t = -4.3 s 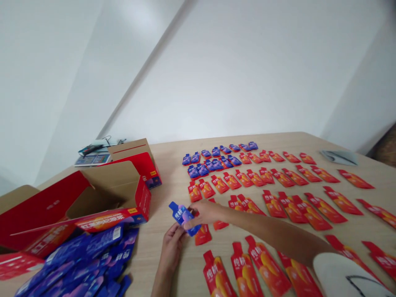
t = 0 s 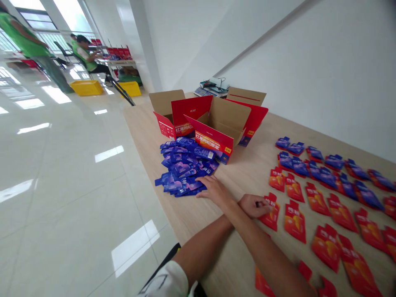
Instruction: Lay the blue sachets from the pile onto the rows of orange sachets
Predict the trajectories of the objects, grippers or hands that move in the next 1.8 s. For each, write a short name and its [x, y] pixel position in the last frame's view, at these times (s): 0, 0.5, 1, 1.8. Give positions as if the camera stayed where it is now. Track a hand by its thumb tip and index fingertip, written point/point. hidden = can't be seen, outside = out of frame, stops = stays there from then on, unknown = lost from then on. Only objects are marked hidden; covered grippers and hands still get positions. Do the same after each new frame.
blue sachet: [193, 188] [201, 188] [230, 181] [280, 184]
left hand: [275, 210]/[269, 211] [272, 208]/[269, 208] [268, 203]/[266, 203] [274, 204]/[270, 189]
right hand: [198, 198]/[195, 181] [206, 198]/[206, 183] [235, 179]/[231, 172] [279, 186]/[272, 170]

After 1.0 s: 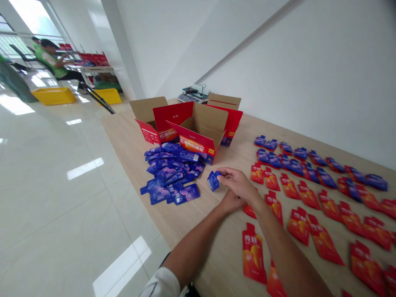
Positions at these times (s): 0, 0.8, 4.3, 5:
blue sachet: [214, 180] [256, 177] [369, 195] [369, 195]
left hand: [249, 196]/[248, 196] [254, 196]/[250, 183] [250, 188]/[244, 194] [254, 195]/[249, 201]
right hand: [218, 177]/[214, 172] [255, 179]/[248, 165] [356, 191]/[350, 186] [190, 203]/[189, 186]

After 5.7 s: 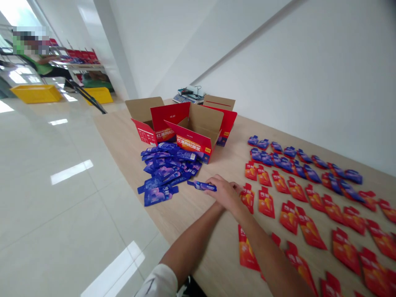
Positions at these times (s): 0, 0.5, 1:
blue sachet: [203, 186] [225, 176] [228, 179]
left hand: [219, 181]/[220, 190] [223, 172]/[231, 178] [225, 173]/[230, 176]
right hand: [207, 191]/[205, 186] [234, 183]/[227, 176] [238, 186]/[237, 189]

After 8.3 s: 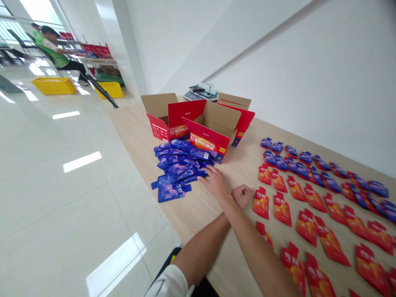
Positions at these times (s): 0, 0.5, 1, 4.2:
blue sachet: [202, 173] [203, 173] [223, 168] outside
right hand: [200, 177]/[202, 168] [200, 177]/[200, 169] [224, 164]/[219, 161] outside

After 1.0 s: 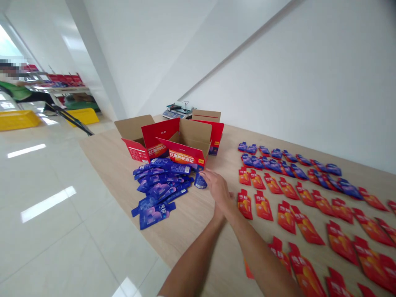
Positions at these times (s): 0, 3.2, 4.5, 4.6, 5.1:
blue sachet: [200, 180] [371, 189] [377, 195] stops
right hand: [202, 175]/[198, 173] [377, 194]/[379, 204] [196, 204]/[195, 190] [185, 203]/[189, 185] [184, 203]/[187, 188]

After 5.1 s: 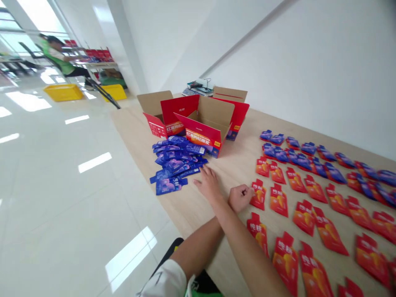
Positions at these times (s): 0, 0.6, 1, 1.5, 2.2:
blue sachet: [170, 185] [170, 185] [170, 185] [163, 187] [209, 189]
left hand: [251, 189]/[248, 197] [243, 183]/[243, 190] [244, 183]/[243, 190] [246, 186]/[245, 193] [249, 184]/[249, 190]
right hand: [195, 180]/[199, 167] [201, 165]/[203, 160] [201, 164]/[205, 159] [162, 205]/[160, 187] [220, 191]/[211, 189]

